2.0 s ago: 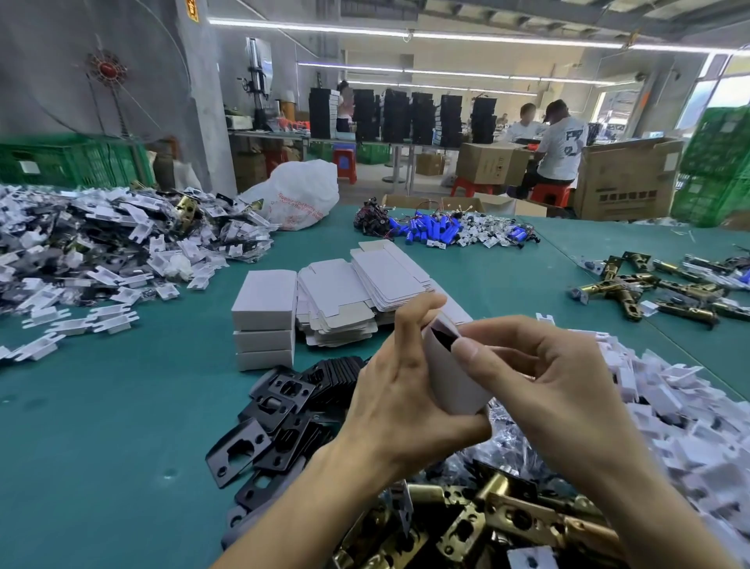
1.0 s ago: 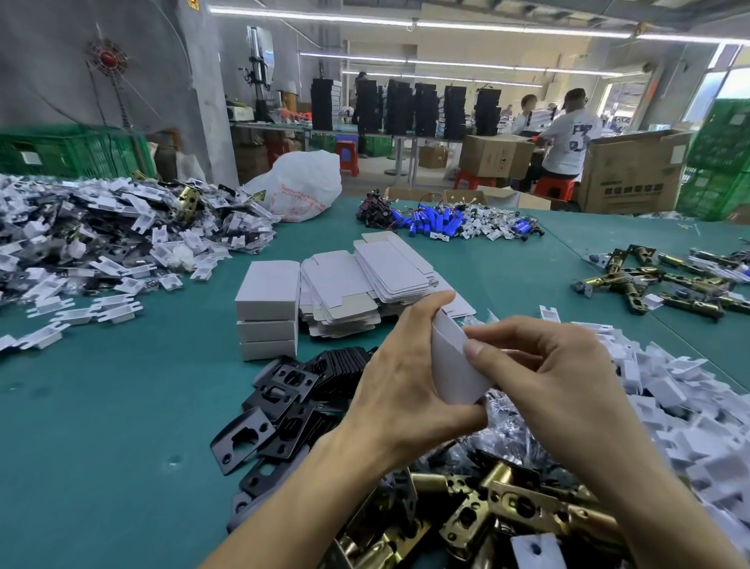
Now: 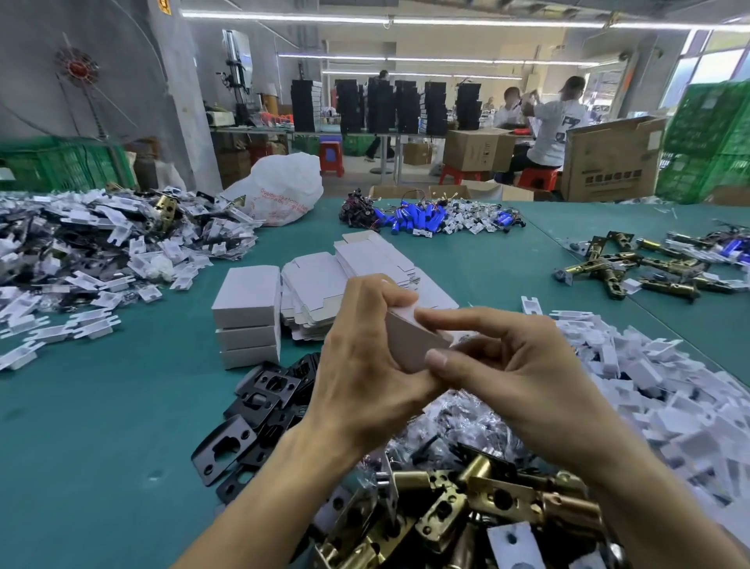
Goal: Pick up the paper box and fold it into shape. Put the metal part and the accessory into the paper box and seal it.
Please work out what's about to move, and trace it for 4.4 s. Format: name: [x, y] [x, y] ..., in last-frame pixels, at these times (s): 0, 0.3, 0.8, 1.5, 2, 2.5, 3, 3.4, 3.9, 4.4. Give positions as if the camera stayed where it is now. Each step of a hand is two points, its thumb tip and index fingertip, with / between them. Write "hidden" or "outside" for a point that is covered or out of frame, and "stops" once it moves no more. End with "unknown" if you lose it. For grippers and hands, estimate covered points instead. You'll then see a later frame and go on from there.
small white paper box: [416, 343] [417, 324] [409, 324] [405, 337] [408, 334] [411, 331] [419, 324] [370, 306] [361, 287] [330, 273]
brass door latch: [414, 481] [414, 481] [414, 481] [414, 481] [414, 481] [414, 481] [414, 481] [414, 481] [389, 481] [372, 397]
left hand: [461, 353]/[410, 297] [464, 360]/[409, 280] [379, 249]/[442, 302] [447, 345]/[457, 303] [433, 332]/[441, 304] [437, 313]/[431, 306] [453, 333]/[439, 311] [409, 305]/[382, 298] [396, 299]/[353, 287] [372, 282]/[322, 281]
right hand: [426, 360]/[415, 317] [428, 352]/[422, 318] [449, 369]/[429, 328] [461, 340]/[435, 283] [447, 329]/[439, 257] [447, 328]/[435, 270] [457, 323]/[450, 271] [441, 344]/[427, 328] [402, 479]/[405, 466] [371, 399]/[370, 403]

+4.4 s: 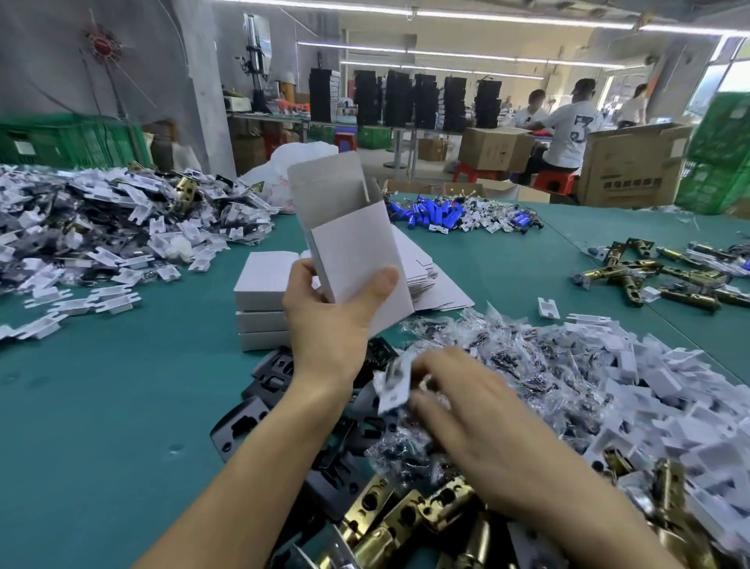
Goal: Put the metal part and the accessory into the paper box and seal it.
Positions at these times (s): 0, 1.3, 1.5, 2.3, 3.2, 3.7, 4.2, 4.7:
small white paper box: [357, 260] [458, 361] [464, 365] [450, 360] [434, 366] [435, 371] stops
brass door latch: [401, 384] [535, 316] [537, 314] hidden hidden hidden hidden hidden
small white plastic insert: hidden hidden hidden hidden hidden hidden [642, 389] [514, 306]
left hand: [399, 271]/[348, 267] [477, 425]/[460, 371] [480, 427]/[459, 370] [482, 402]/[472, 388] [467, 410]/[452, 374] [461, 418]/[458, 372] [453, 414]/[445, 374] [455, 419]/[459, 375]
right hand: [397, 386]/[394, 391] [514, 317]/[512, 285] [513, 306]/[523, 255] [452, 339]/[436, 341] [646, 406]/[617, 388] [637, 410]/[627, 388] [636, 397]/[624, 395] [518, 292]/[508, 264]

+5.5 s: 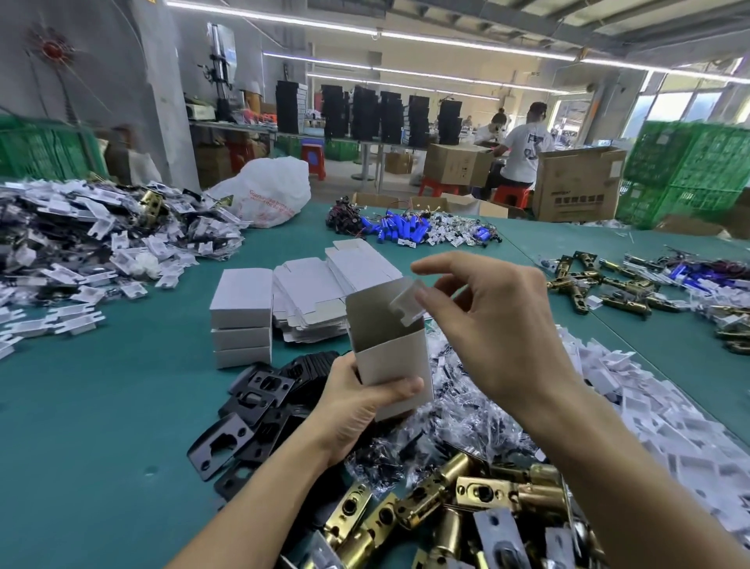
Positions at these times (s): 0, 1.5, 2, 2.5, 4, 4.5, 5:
small white paper box: [393, 361] hidden hidden [400, 396] [400, 360] stops
black metal strike plate: [219, 445] [219, 445] [267, 384] [316, 321] [403, 334] [407, 337] hidden
right hand: [419, 287]/[409, 262] [292, 373]/[290, 374] unknown

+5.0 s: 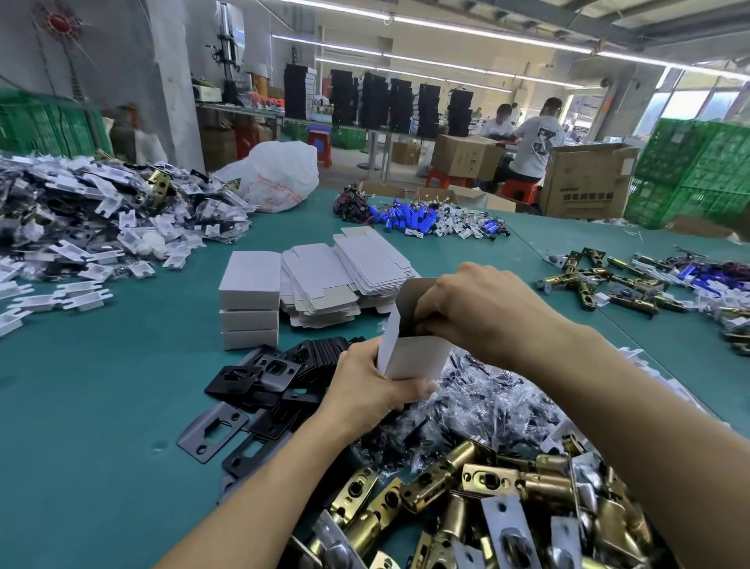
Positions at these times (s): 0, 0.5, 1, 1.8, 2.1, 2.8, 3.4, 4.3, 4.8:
small white paper box: [414, 348] [409, 349] [409, 349] [411, 349] [407, 353] [415, 356] [423, 364] [420, 361] [416, 359]
small clear bag of screws: hidden hidden [504, 400] [405, 295] hidden hidden hidden hidden hidden
left hand: [441, 386]/[421, 367] [429, 378]/[420, 354] [431, 375]/[417, 354] [434, 378]/[422, 351] [434, 377]/[421, 352] [438, 378]/[432, 348] [428, 337]/[426, 316] [432, 339]/[405, 328] [422, 316]/[384, 295]
right hand: [412, 312]/[404, 312] [453, 341]/[445, 315] [491, 414]/[494, 374] [413, 281]/[402, 282] [396, 307]/[398, 308] [438, 356]/[420, 332] [441, 348]/[425, 326] [430, 327]/[433, 317] [428, 312]/[415, 307]

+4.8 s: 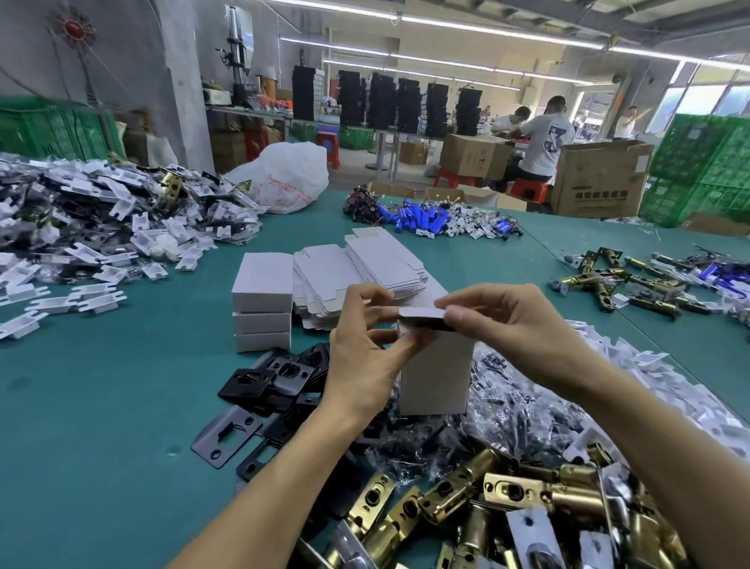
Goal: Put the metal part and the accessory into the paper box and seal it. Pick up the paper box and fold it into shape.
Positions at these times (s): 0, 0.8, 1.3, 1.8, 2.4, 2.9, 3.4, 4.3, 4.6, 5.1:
small white paper box: [435, 364] [437, 367] [437, 370] [436, 373] [427, 363] [443, 315] [351, 256] [269, 256] stops
left hand: [440, 320]/[401, 298] [447, 336]/[433, 310] [430, 337]/[434, 316] [443, 350]/[442, 317] [432, 323]/[430, 302] [450, 338]/[437, 337] [362, 277]/[354, 292] [268, 258]/[241, 280] [289, 259]/[254, 244] [301, 289]/[262, 249]
right hand: [448, 316]/[433, 310] [448, 329]/[449, 318] [457, 346]/[449, 329] [452, 352]/[438, 334] [445, 336]/[434, 322] [479, 278]/[474, 275] [492, 350]/[482, 337] [510, 384]/[498, 372] [506, 388]/[495, 374] [507, 390]/[499, 380]

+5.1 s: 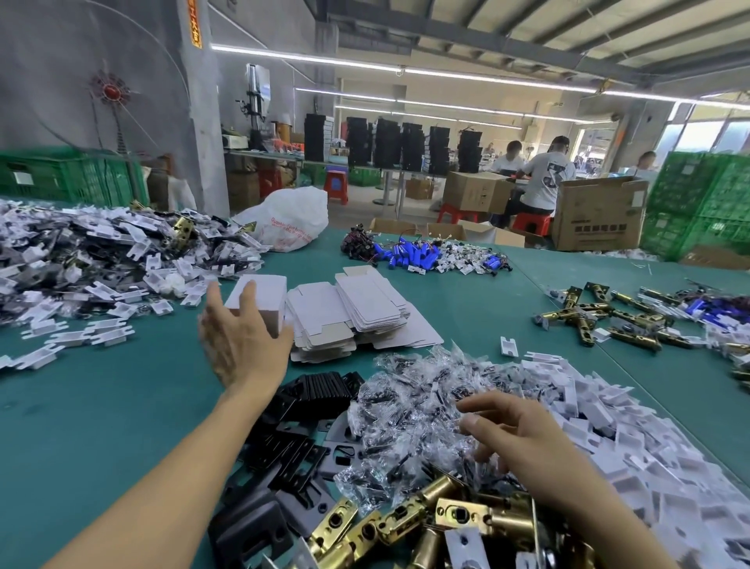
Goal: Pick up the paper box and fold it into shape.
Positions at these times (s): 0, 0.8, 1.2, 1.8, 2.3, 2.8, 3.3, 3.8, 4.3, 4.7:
flat white box blank: hidden hidden hidden hidden [337, 299] [370, 356] [405, 339] [433, 344] [453, 363] [379, 390]
flat white box blank: hidden hidden hidden hidden hidden hidden [399, 349] [382, 387] [359, 350] [352, 355]
left hand: [287, 325]/[253, 289] [335, 334]/[327, 335] [333, 337]/[319, 338] [313, 337]/[327, 325] [349, 296]/[355, 300] [386, 381]/[402, 376] [376, 325]/[363, 348] [343, 350]/[361, 363] [363, 364]/[353, 389] [360, 314]/[407, 336]
right hand: [463, 420]/[455, 411] [468, 410]/[468, 436] [468, 411]/[468, 433] [467, 409]/[471, 446] [463, 416]/[468, 439] [414, 361]/[411, 393] [436, 356]/[432, 368] [472, 342]/[462, 365] [495, 361]/[489, 351] [412, 388]/[392, 380]

